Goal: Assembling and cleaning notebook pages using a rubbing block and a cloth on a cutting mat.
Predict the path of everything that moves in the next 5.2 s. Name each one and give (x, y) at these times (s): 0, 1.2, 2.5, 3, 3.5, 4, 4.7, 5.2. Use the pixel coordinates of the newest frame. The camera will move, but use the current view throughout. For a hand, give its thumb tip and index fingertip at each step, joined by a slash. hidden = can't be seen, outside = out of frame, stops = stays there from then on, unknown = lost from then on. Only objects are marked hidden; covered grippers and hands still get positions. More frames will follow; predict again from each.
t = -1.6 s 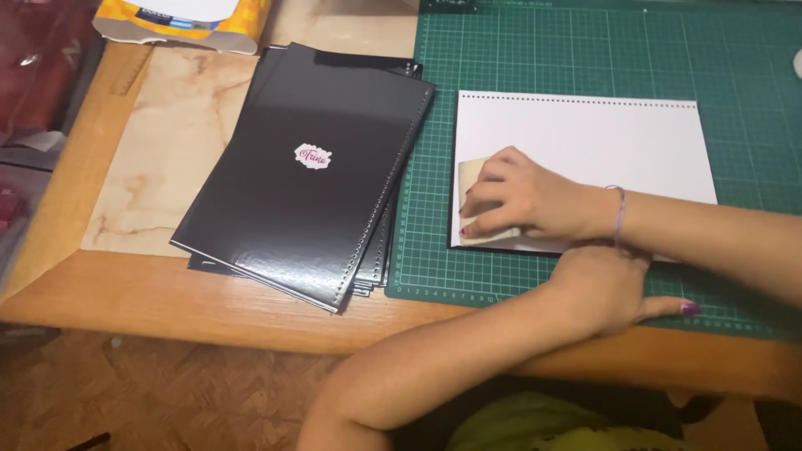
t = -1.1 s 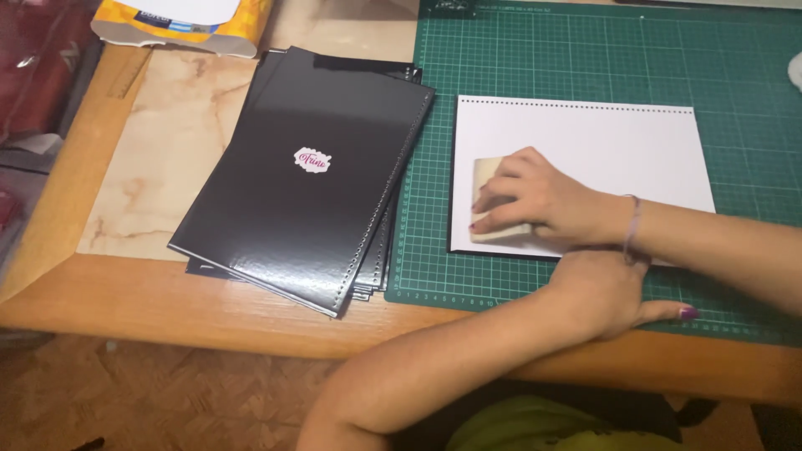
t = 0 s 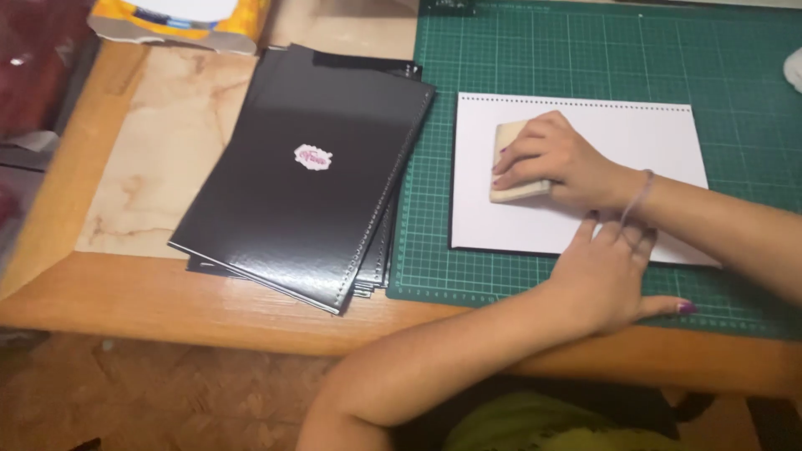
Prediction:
beige rubbing block: (520, 162) (487, 160) (651, 213) (581, 203) (709, 219) (699, 96) (668, 120) (690, 182)
left hand: (688, 305)/(652, 224) (690, 311)/(655, 226) (509, 175)/(515, 140) (525, 177)/(538, 133) (531, 180)/(537, 135) (610, 133)/(624, 94) (638, 120)/(668, 100) (637, 121)/(656, 108)
right hand: (512, 185)/(498, 190) (473, 185)/(466, 190) (666, 226)/(620, 251) (586, 218)/(558, 233) (730, 232)/(689, 256) (713, 104)/(692, 84) (685, 125)/(671, 114) (708, 189)/(693, 175)

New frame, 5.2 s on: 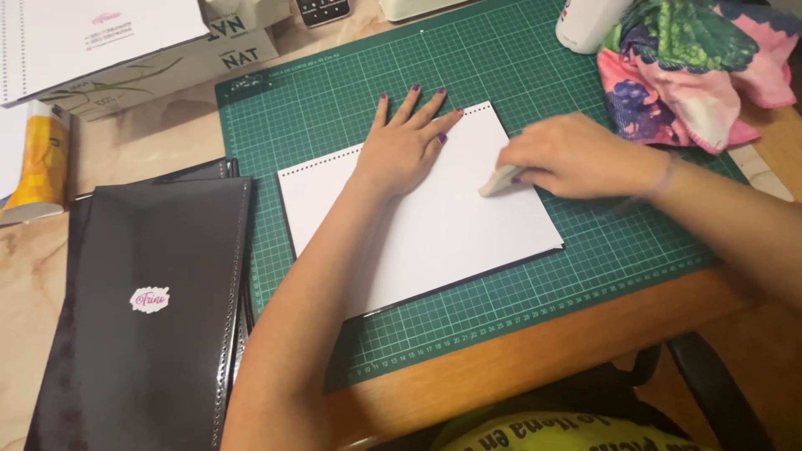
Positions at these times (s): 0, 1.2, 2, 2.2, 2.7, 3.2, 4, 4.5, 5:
beige rubbing block: (506, 177) (524, 184) (531, 214) (538, 208) (534, 212) (553, 221) (581, 211) (592, 166) (637, 159)
left hand: (443, 137)/(459, 115) (442, 138)/(459, 116) (443, 140)/(459, 118) (443, 140)/(459, 117) (444, 137)/(460, 111) (445, 137)/(460, 111) (444, 136)/(462, 111) (450, 136)/(461, 85) (555, 108)/(538, 125)
right hand: (523, 178)/(505, 170) (517, 198)/(491, 170) (535, 224)/(516, 206) (532, 216)/(507, 199) (533, 228)/(530, 200) (549, 237)/(545, 213) (576, 228)/(557, 212) (566, 149)/(555, 151) (619, 144)/(598, 125)

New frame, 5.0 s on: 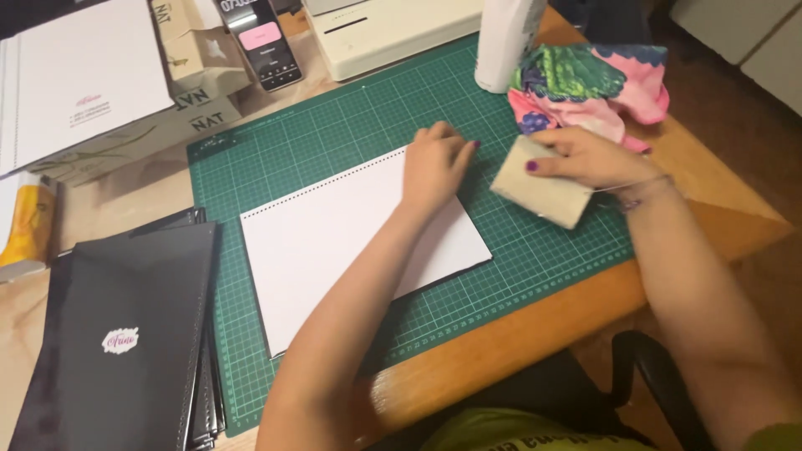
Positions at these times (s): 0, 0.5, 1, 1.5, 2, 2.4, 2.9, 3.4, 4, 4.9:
beige rubbing block: (541, 183) (595, 101) (555, 104) (588, 125) (484, 56) (425, 70) (443, 92) stops
pink and green floral cloth: (586, 91) (574, 106) (586, 144) (577, 136) (576, 138) (566, 132) (566, 132) (551, 132) (535, 117) (537, 117)
left hand: (475, 146)/(466, 161) (540, 125)/(548, 97) (515, 134)/(509, 126) (497, 137)/(492, 134) (500, 185)/(492, 135) (481, 192)/(492, 155) (479, 179)/(505, 152) (454, 131)/(459, 120) (443, 108)/(421, 100) (497, 107)/(507, 100)
right hand: (523, 171)/(507, 157) (591, 81)/(592, 71) (543, 87)/(571, 85) (569, 115)/(586, 96) (486, 51)/(500, 38) (413, 78)/(418, 77) (470, 104)/(442, 100) (550, 156)/(560, 111) (539, 44)/(559, 71) (474, 93)/(492, 56)

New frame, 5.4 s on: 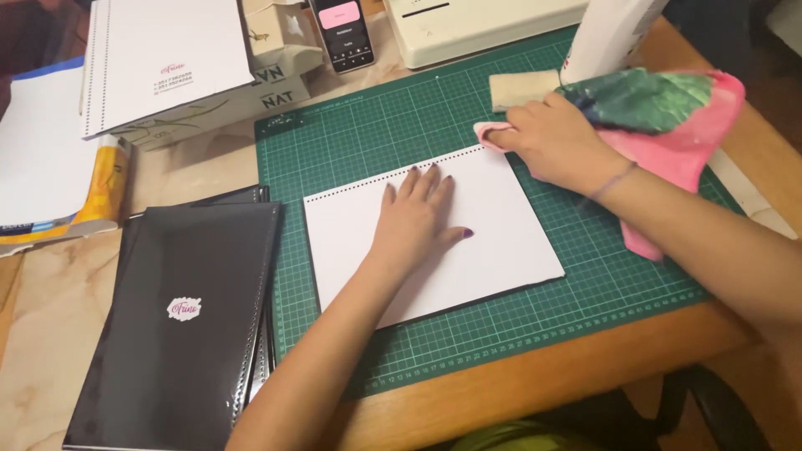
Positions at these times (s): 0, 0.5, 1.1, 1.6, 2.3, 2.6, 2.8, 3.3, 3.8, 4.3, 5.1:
pink and green floral cloth: (645, 132) (635, 121) (658, 126) (653, 131) (658, 175) (669, 171) (670, 169) (662, 173) (682, 175) (677, 176) (643, 186)
right hand: (506, 142)/(494, 138) (515, 159)/(511, 152) (537, 189)/(530, 184) (541, 203)/(534, 204) (560, 263)/(561, 272) (586, 266)/(585, 279) (594, 259)/(597, 277) (570, 267)/(571, 279) (592, 263)/(598, 279) (584, 262)/(598, 273) (575, 242)/(543, 227)

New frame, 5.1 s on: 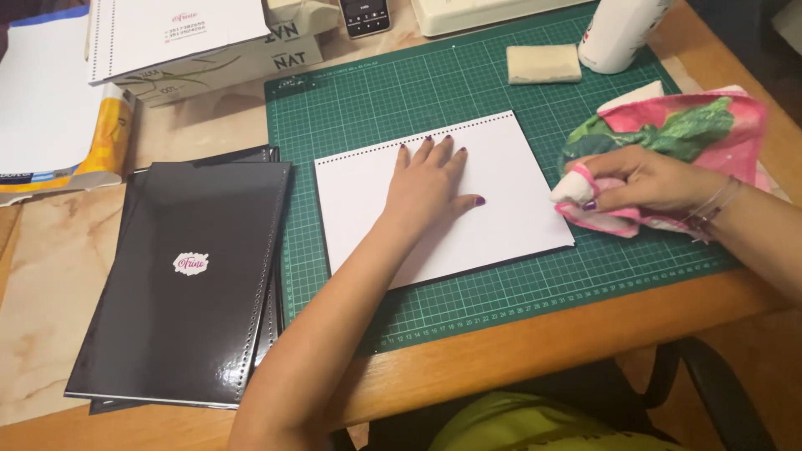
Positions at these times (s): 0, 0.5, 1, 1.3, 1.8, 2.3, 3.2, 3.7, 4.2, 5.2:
pink and green floral cloth: (664, 150) (661, 149) (660, 145) (642, 161) (635, 166) (618, 174) (614, 131) (619, 119) (634, 179) (669, 171)
left hand: (481, 201)/(462, 150) (481, 203)/(461, 151) (482, 204)/(462, 151) (480, 205)/(460, 151) (477, 201)/(462, 153) (480, 204)/(459, 152) (547, 112)/(551, 129) (542, 105)/(545, 119) (446, 210)/(455, 161) (439, 223)/(454, 176)
right hand: (590, 210)/(558, 195) (551, 245)/(551, 254) (558, 245)/(556, 253) (534, 260)/(531, 266) (524, 264)/(514, 267) (559, 232)/(561, 252) (584, 116)/(577, 43) (693, 11)/outside (550, 237)/(541, 237) (636, 237)/(630, 235)

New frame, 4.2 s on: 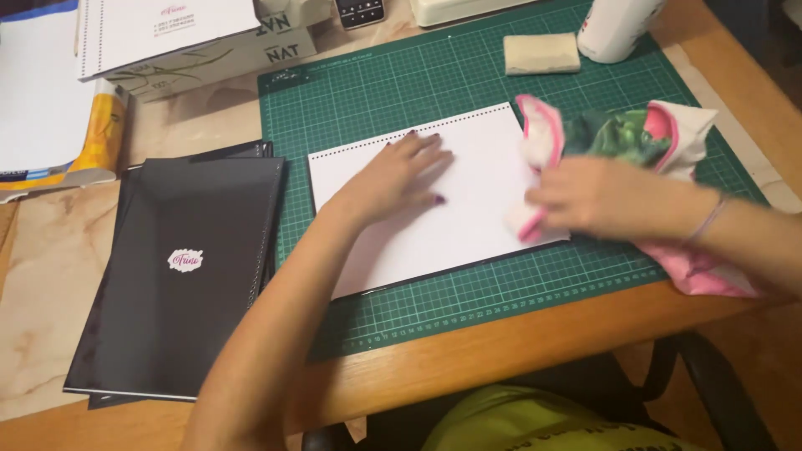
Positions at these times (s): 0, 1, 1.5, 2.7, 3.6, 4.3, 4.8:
pink and green floral cloth: (633, 169) (669, 160) (606, 176) (518, 166) (455, 188) (428, 189) (444, 187)
left hand: (442, 202)/(451, 152) (435, 215)/(450, 167) (437, 215)/(450, 165) (507, 290)/(492, 243) (505, 304)/(483, 268) (433, 330)/(419, 273) (435, 331)/(421, 269)
right hand: (547, 228)/(538, 228) (635, 228)/(629, 226) (512, 260)/(517, 257) (437, 237)/(448, 230) (353, 282)/(359, 284) (342, 285)/(351, 284) (366, 259)/(364, 272)

